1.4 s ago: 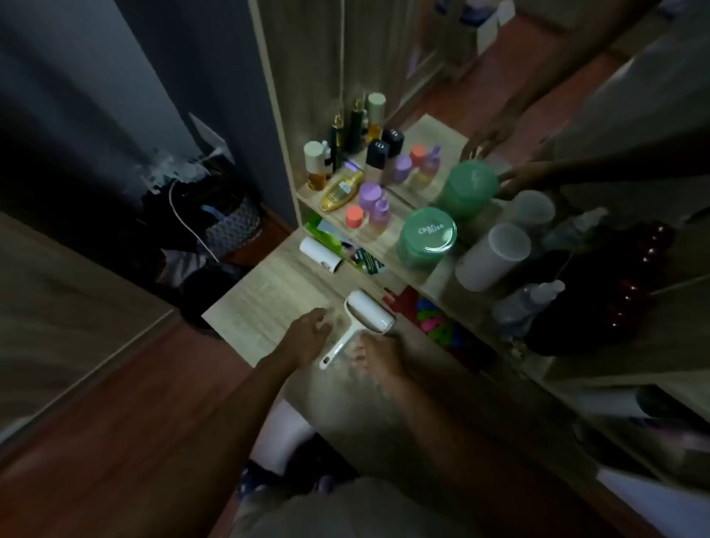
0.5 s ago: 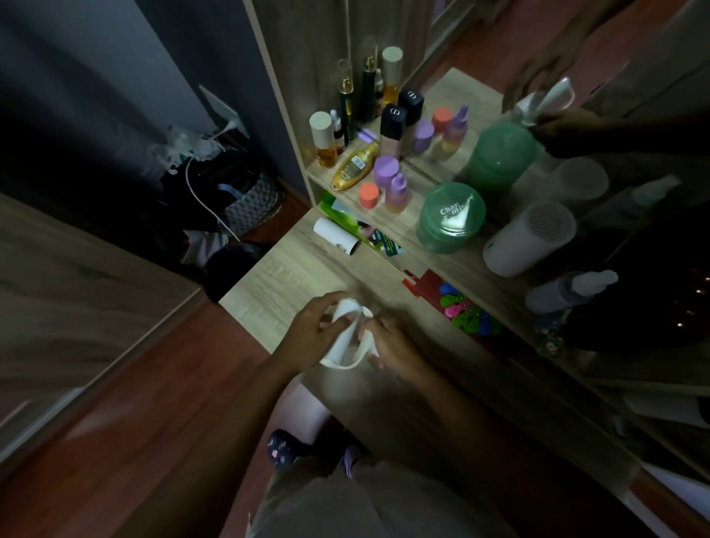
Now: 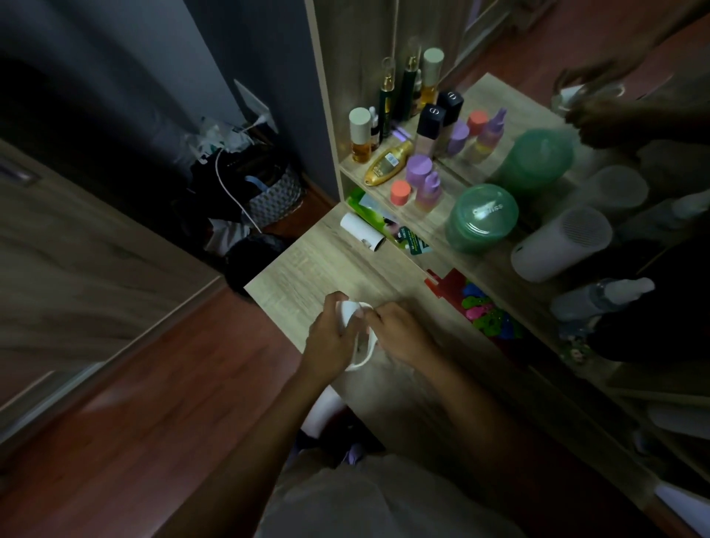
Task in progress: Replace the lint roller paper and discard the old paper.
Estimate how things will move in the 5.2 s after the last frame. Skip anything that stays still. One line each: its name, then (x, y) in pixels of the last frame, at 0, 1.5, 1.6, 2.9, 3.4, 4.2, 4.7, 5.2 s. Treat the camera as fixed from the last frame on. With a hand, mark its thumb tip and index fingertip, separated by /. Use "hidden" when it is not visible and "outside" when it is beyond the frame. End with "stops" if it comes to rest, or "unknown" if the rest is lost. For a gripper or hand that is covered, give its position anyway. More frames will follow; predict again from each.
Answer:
white lint roller handle: (371, 342) (402, 340) (402, 340) (410, 320) stops
used white lint paper roll: (348, 322) (344, 300) (346, 303) (314, 302) (306, 284) (318, 281) (321, 281) (325, 280)
round white roller end cap: hidden (343, 281) (345, 285) (369, 266) (364, 260) stops
round white roller end cap: hidden hidden hidden (317, 328) (327, 303) (342, 299) (344, 298) (350, 296)
left hand: (360, 307)/(351, 299) (353, 284)/(344, 272) (354, 285)/(346, 272) (312, 280)/(310, 278) (295, 267)/(291, 272) (306, 264)/(299, 269) (308, 264)/(302, 269) (315, 265)/(306, 269)
right hand: (368, 318)/(369, 318) (396, 315)/(408, 338) (394, 315)/(405, 338) (372, 278)/(372, 267) (348, 297)/(348, 287) (325, 311)/(348, 289) (329, 308)/(352, 288) (336, 306)/(356, 291)

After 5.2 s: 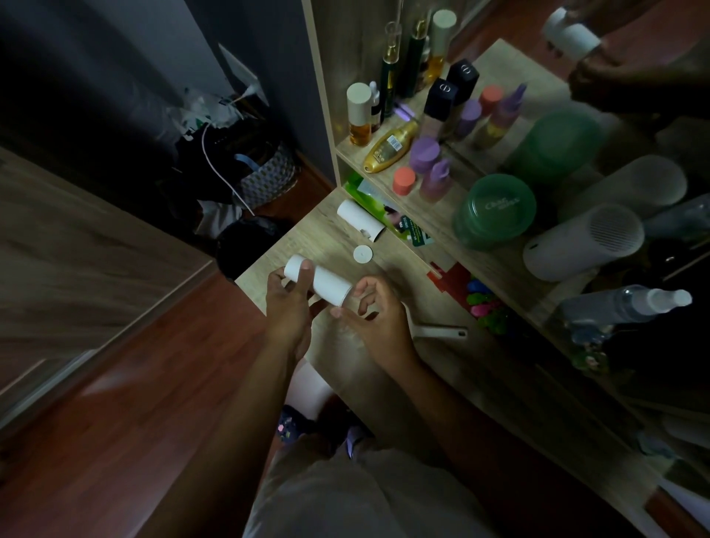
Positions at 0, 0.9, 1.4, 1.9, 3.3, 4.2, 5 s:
used white lint paper roll: (321, 282) (323, 280) (317, 283) (312, 287) (251, 289) (277, 259) (277, 259)
round white roller end cap: (347, 297) (351, 296) (385, 284) (398, 279) hidden hidden (403, 275)
left hand: (309, 263)/(300, 266) (313, 260)/(305, 265) (309, 265)/(298, 271) (293, 277)/(286, 284) unknown
right hand: (333, 309)/(354, 292) (335, 309)/(357, 290) (383, 283)/(386, 277) (397, 285)/(399, 273) (217, 271)/(222, 268) (227, 276)/(233, 265) (317, 227)/(330, 217)

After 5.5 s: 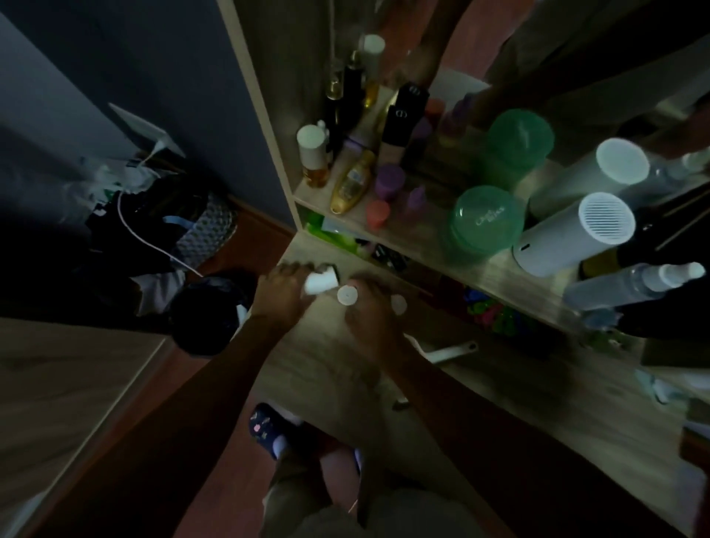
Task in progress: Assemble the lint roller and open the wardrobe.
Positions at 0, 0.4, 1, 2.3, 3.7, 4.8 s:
new white lint paper roll: (314, 283) (290, 324) (296, 341) (310, 343) (276, 309) (286, 312)
round white roller end cap: (347, 295) (338, 306) (318, 318) (306, 307) (247, 289) (256, 289)
round white roller end cap: (397, 304) (397, 304) (397, 304) (393, 301) (311, 336) (314, 334)
left hand: (312, 306)/(308, 276) (292, 345)/(284, 315) (303, 363)/(283, 315) (328, 348)/(301, 302) (285, 301)/(252, 291) (293, 304)/(264, 289)
right hand: (349, 311)/(349, 285) (332, 315)/(333, 299) (324, 329)/(325, 314) (387, 307)/(381, 290) (318, 337)/(322, 326) (320, 332)/(336, 325)

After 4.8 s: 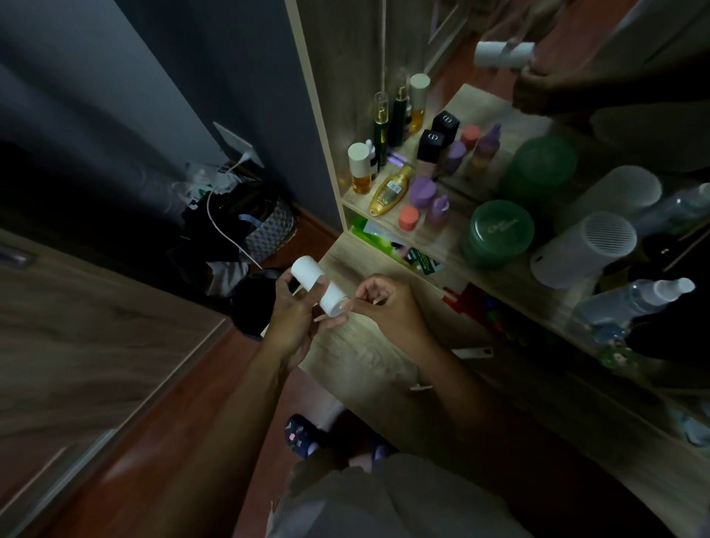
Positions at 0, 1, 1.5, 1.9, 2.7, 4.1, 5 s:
white lint roller handle: (459, 354) (437, 358) (381, 347) (388, 355) (393, 355) (391, 330) (392, 323)
new white lint paper roll: (321, 285) (346, 305) (320, 309) (325, 319) (341, 329) (345, 305) (350, 302)
round white roller end cap: (301, 265) (331, 281) (302, 276) (310, 283) (333, 288) (340, 267) (346, 258)
round white roller end cap: (341, 307) (362, 332) (338, 344) (340, 359) (350, 373) hidden hidden
left hand: (327, 279)/(307, 267) (358, 305)/(333, 280) (329, 311)/(306, 276) (333, 327)/(316, 283) (355, 333)/(339, 288) (356, 309)/(347, 270) (366, 309)/(330, 243)
right hand: (345, 306)/(358, 301) (425, 361)/(426, 348) (370, 324)/(373, 315) (382, 321)/(399, 333) (375, 345)/(384, 331) (380, 274)/(391, 305) (379, 265)/(386, 284)

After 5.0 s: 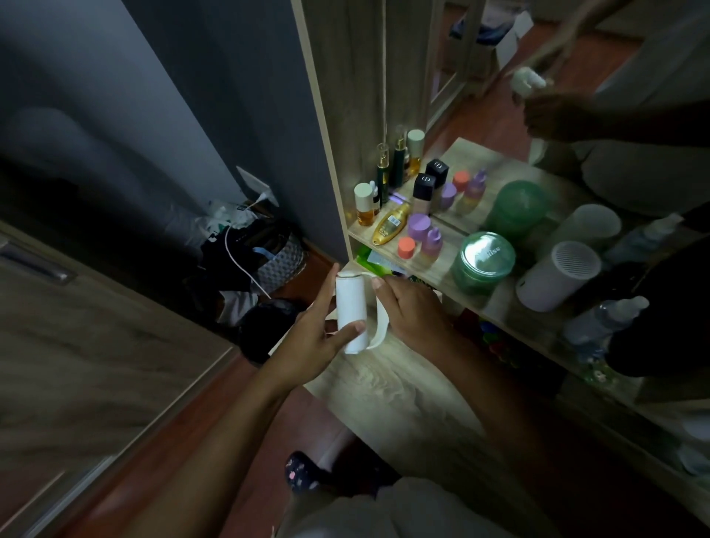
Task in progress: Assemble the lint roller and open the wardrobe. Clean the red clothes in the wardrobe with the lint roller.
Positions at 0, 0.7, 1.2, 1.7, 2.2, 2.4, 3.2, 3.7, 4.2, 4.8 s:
white lint roller handle: (383, 316) (297, 292) (73, 275) (42, 258) (28, 246) (9, 247) outside outside outside outside
new white lint paper roll: (352, 313) (260, 292) (31, 280) (19, 242) (1, 232) outside outside outside outside outside
wooden sliding wardrobe door: (89, 349) (89, 349) (89, 349) outside outside outside outside outside outside outside
left hand: (365, 318)/(336, 261) (271, 298)/(239, 244) (33, 285)/outside outside (3, 258)/(4, 276) outside outside outside outside outside
right hand: (378, 282)/(384, 300) (289, 269)/(307, 293) (65, 273)/(97, 283) (40, 249)/(57, 260) (30, 260)/(35, 252) (6, 259)/(15, 251) outside outside outside outside

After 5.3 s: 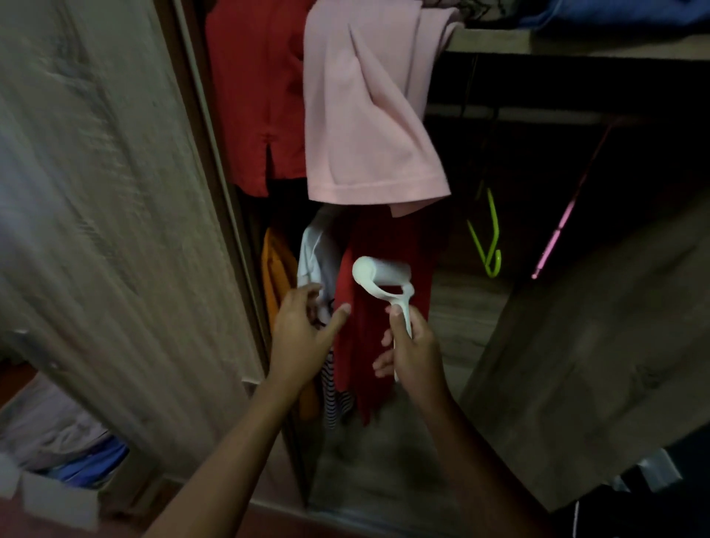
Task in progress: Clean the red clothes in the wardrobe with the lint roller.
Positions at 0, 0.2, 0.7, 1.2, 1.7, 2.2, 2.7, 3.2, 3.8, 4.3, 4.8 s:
white lint roller handle: (402, 302) (404, 287) (372, 334) (383, 274) (370, 362) (379, 306) (381, 299) (378, 302) (426, 241) (390, 310) (421, 258)
new white lint paper roll: (382, 271) (380, 261) (349, 315) (361, 245) (345, 351) (353, 283) (357, 279) (351, 286) (411, 218) (360, 302) (409, 243)
red shirt: (375, 305) (375, 305) (371, 290) (359, 305) (367, 294) (372, 295) (371, 286) (387, 279) (370, 289) (364, 290) (368, 296)
left hand: (346, 306)/(323, 287) (358, 326)/(358, 322) (320, 348)/(326, 343) (326, 349)/(334, 346) (321, 347)/(330, 351) (325, 345)/(331, 335) (317, 325)/(325, 325) (350, 301)/(329, 290) (330, 317)/(339, 318) (326, 320)/(340, 319) (332, 323)/(347, 333)
right hand: (394, 305)/(383, 312) (402, 292)/(395, 310) (374, 349)/(368, 344) (381, 295)/(375, 303) (376, 377)/(373, 384) (380, 322)/(379, 328) (385, 314)/(380, 324) (386, 310)/(377, 321) (428, 240)/(415, 250) (397, 310)/(388, 325) (422, 260)/(410, 270)

